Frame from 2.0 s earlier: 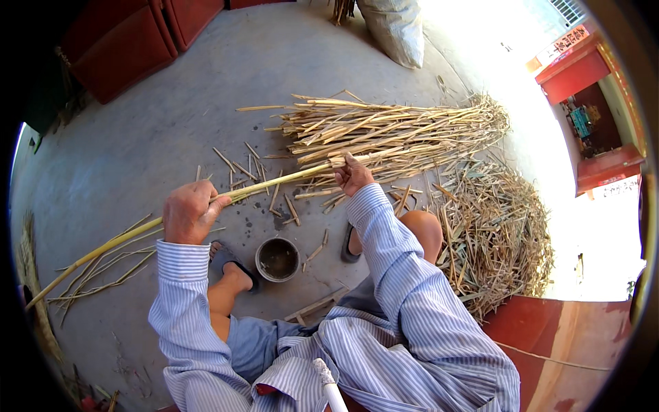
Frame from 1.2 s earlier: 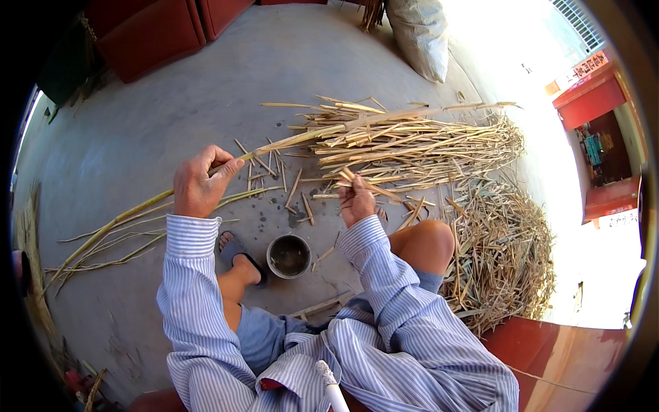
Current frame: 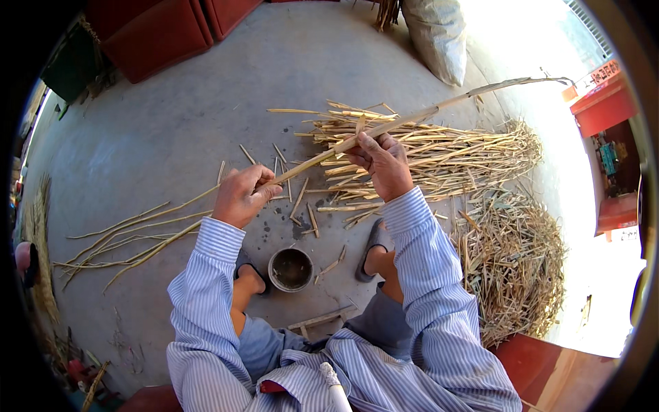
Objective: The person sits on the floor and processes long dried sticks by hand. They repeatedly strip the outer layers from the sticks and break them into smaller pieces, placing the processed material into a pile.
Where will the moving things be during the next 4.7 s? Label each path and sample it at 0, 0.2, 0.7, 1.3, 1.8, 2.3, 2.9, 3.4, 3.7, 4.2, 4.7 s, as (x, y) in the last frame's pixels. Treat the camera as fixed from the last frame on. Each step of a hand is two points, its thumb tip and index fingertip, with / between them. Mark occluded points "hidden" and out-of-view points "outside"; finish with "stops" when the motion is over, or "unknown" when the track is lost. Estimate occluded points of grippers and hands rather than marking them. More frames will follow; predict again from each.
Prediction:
long thin yellow-green reed stalk: (295, 171) (302, 164) (315, 167) (315, 164) (315, 170) (347, 147) (327, 150) (326, 144) (314, 151) (311, 150) (310, 166)
left hand: (278, 190)/(269, 179) (284, 179)/(277, 175) (298, 185)/(291, 181) (302, 179)/(293, 173) (241, 118)/(236, 123) (356, 149)/(345, 129) (284, 168)/(274, 164) (274, 167)/(264, 164) (295, 165)/(287, 158) (271, 164)/(265, 160) (263, 177)/(256, 176)
right hand: (364, 132)/(356, 133) (362, 136)/(353, 133) (383, 130)/(374, 132) (383, 125)/(376, 124) (378, 135)/(371, 137) (347, 140)/(334, 146) (393, 128)/(386, 125) (381, 118)/(374, 126) (360, 125)/(352, 135) (391, 127)/(387, 122) (397, 154)/(396, 144)

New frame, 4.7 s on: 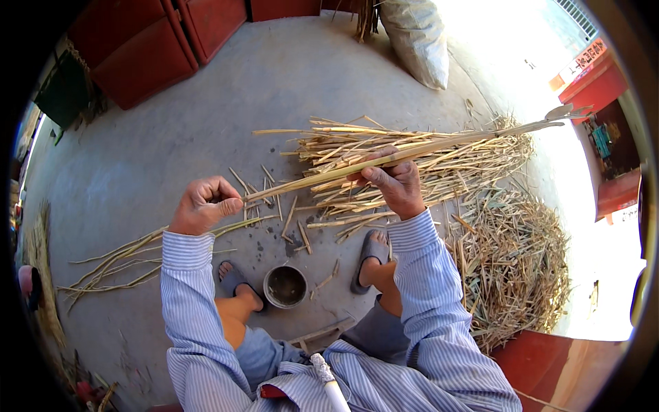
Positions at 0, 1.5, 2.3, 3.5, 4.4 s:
left hand: (241, 203)/(236, 202) (281, 197)/(272, 188) (262, 195)/(254, 191) (248, 199)/(245, 189) (266, 185)/(254, 175)
right hand: (367, 169)/(366, 159) (342, 157)/(335, 158) (387, 145)/(379, 140) (423, 149)/(414, 142) (373, 150)/(366, 150)

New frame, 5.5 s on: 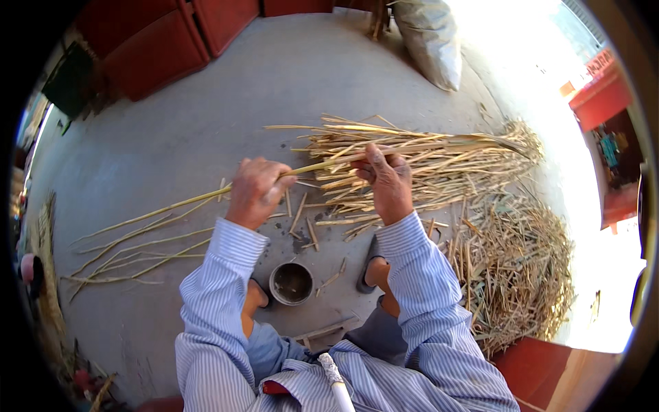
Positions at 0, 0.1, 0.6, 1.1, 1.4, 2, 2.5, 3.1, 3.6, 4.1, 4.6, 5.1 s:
long thin yellow-green reed stalk: (288, 173) (265, 181) (253, 188) (276, 187) (293, 186) (297, 192) (278, 173) (283, 186) (282, 185) (274, 172) (286, 192) (289, 189)
left hand: (294, 180)/(285, 175) (298, 178)/(289, 176) (291, 184)/(281, 179) (272, 191)/(264, 190) (294, 191)/(285, 189) (296, 199)/(289, 196) (281, 176)/(274, 176) (287, 184)/(280, 186) (298, 190)/(288, 182) (286, 173)/(278, 170) (300, 193)/(291, 188) (319, 183)/(310, 178)
right hand: (382, 143)/(375, 146) (384, 146)/(379, 146) (393, 152)/(390, 145) (417, 148)/(409, 147) (411, 148)/(402, 152) (413, 157)/(402, 157) (396, 177)/(394, 180) (404, 161)/(394, 155) (392, 163)/(374, 177) (395, 173)/(377, 184) (403, 158)/(390, 162) (380, 166)/(366, 167)

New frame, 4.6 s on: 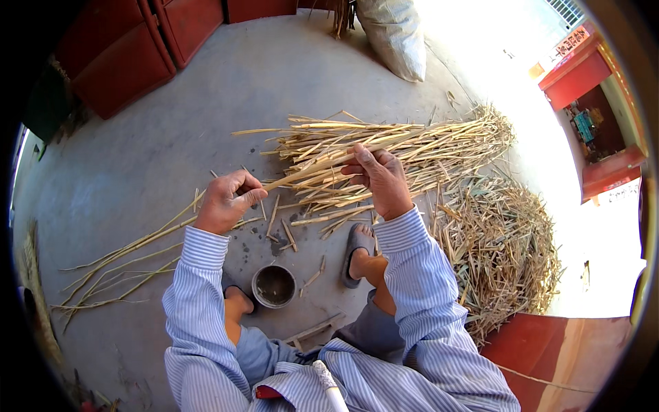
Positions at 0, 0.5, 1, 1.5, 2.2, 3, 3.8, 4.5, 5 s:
long thin yellow-green reed stalk: (252, 193) (255, 189) (240, 197) (251, 190) (243, 195) (273, 180) (258, 178) (254, 185) (231, 174)
left hand: (266, 192)/(257, 189) (284, 180)/(274, 176) (255, 168)/(244, 168) (286, 181)/(277, 176) (263, 170)/(248, 161) (290, 174)/(278, 175) (278, 174)/(263, 175) (271, 181)/(266, 185) (253, 171)/(242, 174)
right hand: (364, 145)/(353, 151) (342, 155)/(328, 159) (336, 150)/(325, 154) (339, 143)/(331, 156) (339, 147)/(330, 153) (346, 139)/(341, 143) (338, 139)/(333, 145) (353, 142)/(346, 141) (383, 148)/(380, 148)

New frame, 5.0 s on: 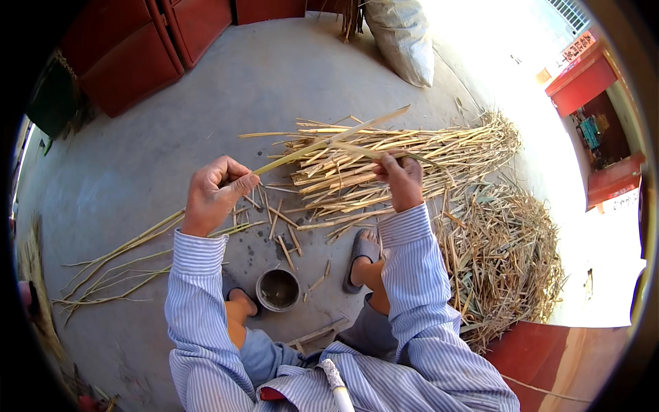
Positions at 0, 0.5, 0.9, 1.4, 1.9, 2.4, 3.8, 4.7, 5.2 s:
long thin yellow-green reed stalk: (237, 180) (252, 196) (258, 196) (255, 196) (249, 205) (254, 200) (240, 201) (118, 285) hidden
left hand: (259, 178)/(249, 180) (270, 191)/(263, 195) (278, 189)/(268, 192) (277, 188)/(263, 189) (269, 198)/(256, 204) (276, 193)/(258, 196) (278, 186)/(264, 195) (262, 200)/(254, 196) (241, 217)/(230, 207)
right hand: (391, 155)/(388, 155) (364, 147)/(354, 138) (368, 142)/(361, 147) (372, 140)/(366, 144) (371, 144)/(363, 140) (369, 140)/(364, 150) (477, 164)/(467, 159) (291, 204)/(288, 205) (274, 231)/(281, 228)

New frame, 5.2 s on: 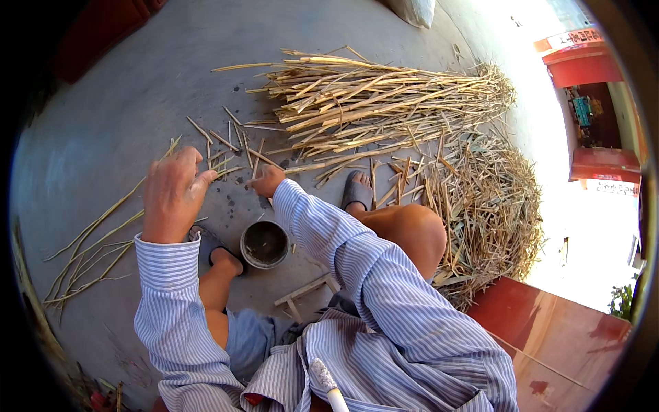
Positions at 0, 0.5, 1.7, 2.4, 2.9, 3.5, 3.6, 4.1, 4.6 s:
long thick pale yellow reed stalk: (371, 153) (381, 145) (439, 165) (399, 146) (389, 175) (375, 163) (374, 160) (386, 165) (380, 155)
left hand: (211, 174)/(196, 165) (243, 178)/(233, 164) (258, 178)/(234, 179) (268, 170)/(246, 168) (272, 181)/(245, 180) (228, 186)/(213, 177) (208, 189)/(190, 181) (239, 190)/(221, 191) (224, 180)/(205, 177)
right hand: (251, 178)/(259, 174) (326, 156)/(321, 160) (369, 139)/(361, 133) (424, 133)/(414, 134) (354, 145)/(344, 139) (391, 128)/(386, 131) (392, 127)/(388, 131) (383, 125)/(377, 130) (383, 121)/(370, 123)

